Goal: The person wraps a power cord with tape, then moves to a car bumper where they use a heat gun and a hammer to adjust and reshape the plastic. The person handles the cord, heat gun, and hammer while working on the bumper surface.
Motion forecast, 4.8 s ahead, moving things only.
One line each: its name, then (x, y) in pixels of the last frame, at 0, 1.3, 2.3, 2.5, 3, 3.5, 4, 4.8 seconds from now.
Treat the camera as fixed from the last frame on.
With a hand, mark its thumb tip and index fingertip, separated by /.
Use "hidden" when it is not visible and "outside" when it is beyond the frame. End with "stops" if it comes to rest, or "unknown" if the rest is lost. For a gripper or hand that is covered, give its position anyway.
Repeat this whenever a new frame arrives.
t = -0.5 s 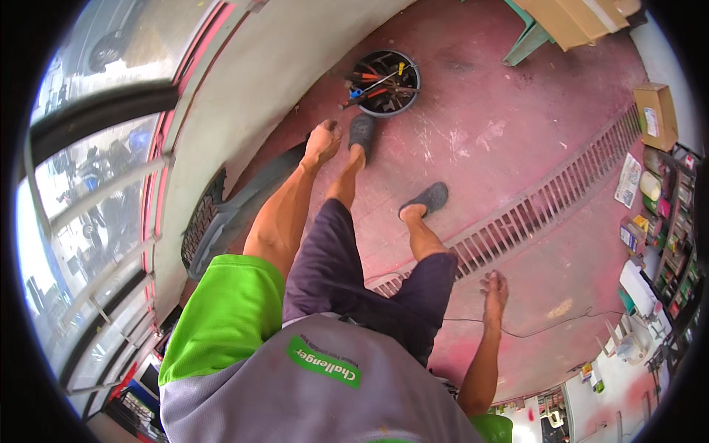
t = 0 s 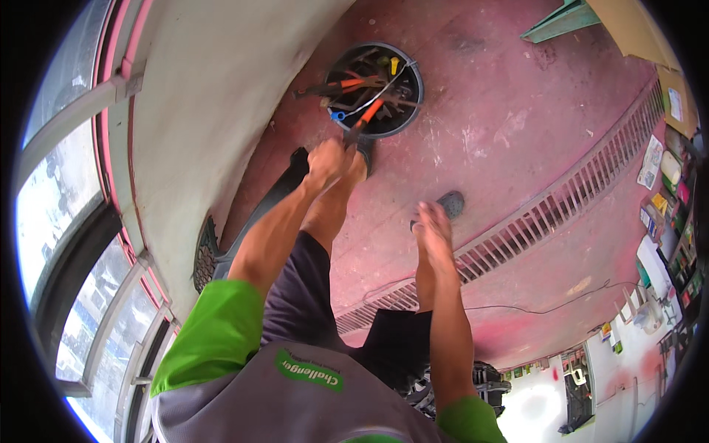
orange-handled hammer: (369, 114) (281, 144) (300, 196) (305, 290) (299, 389) (307, 403) (278, 388) (237, 394)
metal dolly block: hidden hidden (400, 145) (448, 204) (412, 378) (258, 343) (201, 334) (192, 365)
left hand: (354, 151)/(341, 152) (329, 174)/(325, 190) (341, 199)/(345, 209) (332, 285)/(335, 288) (305, 390)/(318, 385) (308, 401)/(316, 397) (277, 387)/(281, 383) (237, 394)/(236, 390)
right hand: (422, 205)/(423, 201) (368, 117)/(381, 107) (405, 147)/(396, 126) (453, 200)/(440, 182) (393, 375)/(404, 368) (250, 342)/(264, 339) (196, 334)/(202, 332) (189, 366)/(193, 365)

